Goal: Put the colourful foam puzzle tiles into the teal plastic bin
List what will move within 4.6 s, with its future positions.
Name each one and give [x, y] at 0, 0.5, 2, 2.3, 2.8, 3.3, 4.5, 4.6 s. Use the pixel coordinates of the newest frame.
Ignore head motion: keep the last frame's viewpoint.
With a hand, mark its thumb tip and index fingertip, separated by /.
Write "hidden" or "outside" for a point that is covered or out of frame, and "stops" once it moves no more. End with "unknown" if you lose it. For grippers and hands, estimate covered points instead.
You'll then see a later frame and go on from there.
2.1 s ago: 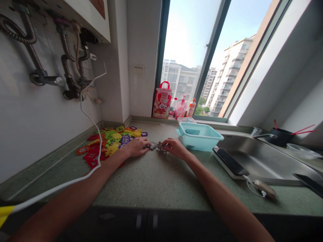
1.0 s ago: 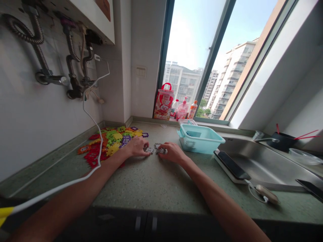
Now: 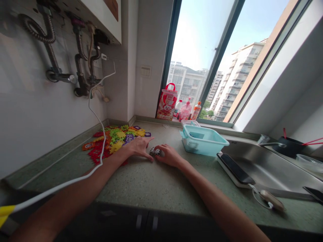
grey foam puzzle tiles: [155, 152] [185, 126] hidden hidden hidden hidden hidden hidden
purple foam puzzle tiles: hidden hidden [134, 143] [151, 147] [159, 149] [160, 150] [161, 146] [161, 150]
left hand: [152, 161]/[155, 140] [148, 138]/[148, 132] [133, 147]/[133, 141] [150, 150]/[150, 145] [140, 142]/[142, 142] [148, 150]/[156, 148] [153, 151]/[155, 148] [153, 151]/[154, 148]
right hand: [157, 156]/[155, 150] [185, 132]/[186, 126] [165, 154]/[167, 155] [164, 153]/[166, 155] [159, 155]/[158, 152] [167, 152]/[168, 151] [163, 148]/[164, 144] [161, 153]/[161, 148]

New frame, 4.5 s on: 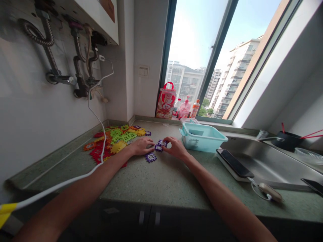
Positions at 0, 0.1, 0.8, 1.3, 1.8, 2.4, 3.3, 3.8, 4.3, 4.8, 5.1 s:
purple foam puzzle tiles: [161, 145] [161, 148] [192, 123] hidden hidden hidden hidden hidden hidden hidden hidden
purple foam puzzle tile: [151, 157] [151, 157] [151, 157] [151, 157] [151, 157] [160, 144] [160, 148] [168, 146] [206, 121] [204, 123] hidden
purple foam tile frame: [148, 133] [148, 133] [148, 133] [148, 133] [148, 133] [148, 133] [148, 133] [148, 133] [155, 139] [162, 148] [167, 138]
left hand: [154, 150]/[155, 147] [154, 149]/[155, 146] [125, 127]/[124, 122] [121, 129]/[120, 126] [136, 123]/[136, 124] [154, 143]/[155, 140] [139, 128]/[139, 126] [142, 125]/[140, 124] [154, 142]/[154, 140] [159, 152]/[161, 148] [164, 142]/[164, 134]
right hand: [164, 146]/[164, 142] [161, 151]/[161, 147] [190, 127]/[192, 122] [190, 128]/[193, 125] [162, 146]/[161, 142] [162, 148]/[161, 144] [160, 151]/[158, 147] [169, 150]/[166, 143] [204, 125]/[207, 121] [202, 126]/[204, 125] [195, 129]/[195, 135]

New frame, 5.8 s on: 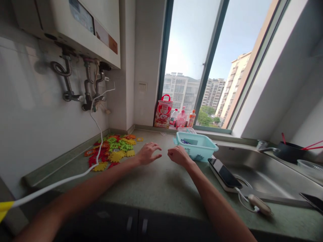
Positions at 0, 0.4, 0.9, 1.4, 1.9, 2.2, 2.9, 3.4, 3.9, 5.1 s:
grey foam puzzle tiles: hidden hidden hidden [140, 154] [146, 159] [147, 159] [148, 156] [149, 158] [141, 167] [193, 133]
left hand: [162, 156]/[162, 151] [117, 172]/[121, 155] [118, 162]/[118, 155] [134, 171]/[142, 159] [123, 150]/[124, 150] [128, 152]/[123, 150] [138, 172]/[139, 164] [128, 144]/[129, 142] [118, 144]/[112, 137] unknown
right hand: [171, 153]/[172, 158] [169, 159]/[170, 163] [159, 163]/[164, 166] [154, 157]/[156, 160] [146, 162]/[143, 158] [148, 163]/[145, 158] [148, 159]/[147, 154] [148, 161]/[148, 157] [140, 173]/[140, 167] [189, 134]/[191, 130]

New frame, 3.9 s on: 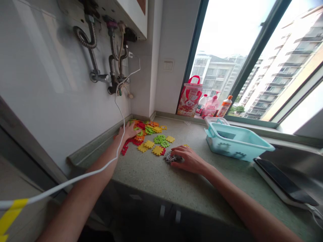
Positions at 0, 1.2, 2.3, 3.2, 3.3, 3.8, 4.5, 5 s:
grey foam puzzle tiles: [172, 158] [244, 125] hidden hidden hidden hidden hidden hidden
yellow foam puzzle tiles: [185, 146] [185, 146] [200, 149] [194, 149] [195, 149] [200, 148] [199, 170] [205, 168]
red foam puzzle tile: hidden [164, 151] hidden [161, 141] [161, 141] [156, 145] [149, 151] [149, 151]
right hand: [171, 165]/[170, 157] [238, 126]/[241, 121] [183, 151]/[181, 147] [192, 150]/[187, 147] [191, 150]/[186, 147] [191, 150]/[186, 145] [180, 161]/[178, 157] [180, 154]/[180, 150]

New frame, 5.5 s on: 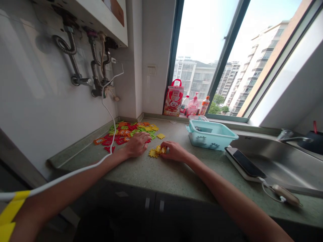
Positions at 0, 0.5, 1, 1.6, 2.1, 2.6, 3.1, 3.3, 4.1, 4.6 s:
yellow foam puzzle tiles: [159, 151] [153, 152] [166, 136] [165, 140] [164, 138] [163, 145] [185, 122] [208, 120] hidden hidden
yellow foam puzzle tiles: hidden hidden [152, 127] [152, 127] [152, 127] [152, 127] [152, 127] [152, 127] [156, 133] [143, 128]
left hand: [146, 144]/[152, 141] [155, 141]/[159, 135] [156, 144]/[161, 136] [157, 143]/[156, 138] [153, 134]/[152, 135] [142, 129]/[144, 126] [147, 133]/[148, 130] [148, 133]/[149, 131] [149, 134]/[149, 133] [141, 136]/[141, 134]
right hand: [161, 155]/[161, 150] [154, 158]/[154, 153] [166, 141]/[167, 137] [166, 144]/[167, 139] [163, 143]/[164, 138] [165, 151]/[164, 145] [187, 129]/[186, 124] [206, 125]/[209, 120] [158, 139]/[162, 131] [144, 128]/[149, 124]

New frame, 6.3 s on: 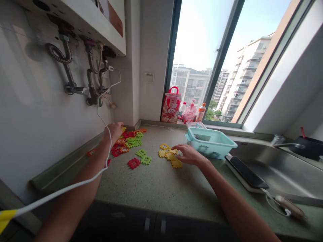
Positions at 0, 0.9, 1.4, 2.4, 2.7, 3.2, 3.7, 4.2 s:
yellow foam puzzle tiles: [170, 155] [169, 155] [168, 155] [168, 153] [168, 153] [165, 152] [166, 152] [170, 148]
left hand: [123, 128]/[124, 126] [134, 137]/[125, 135] [142, 140]/[136, 132] [162, 157]/[159, 143] [161, 158]/[160, 153] [159, 159]/[157, 153] [166, 160]/[162, 152] [169, 165]/[168, 157]
right hand: [178, 156]/[172, 150] [171, 156]/[170, 153] [170, 157]/[170, 153] [177, 166]/[174, 156] [178, 166]/[174, 160] [175, 151]/[175, 146] [171, 160]/[171, 155] [174, 146]/[175, 142]

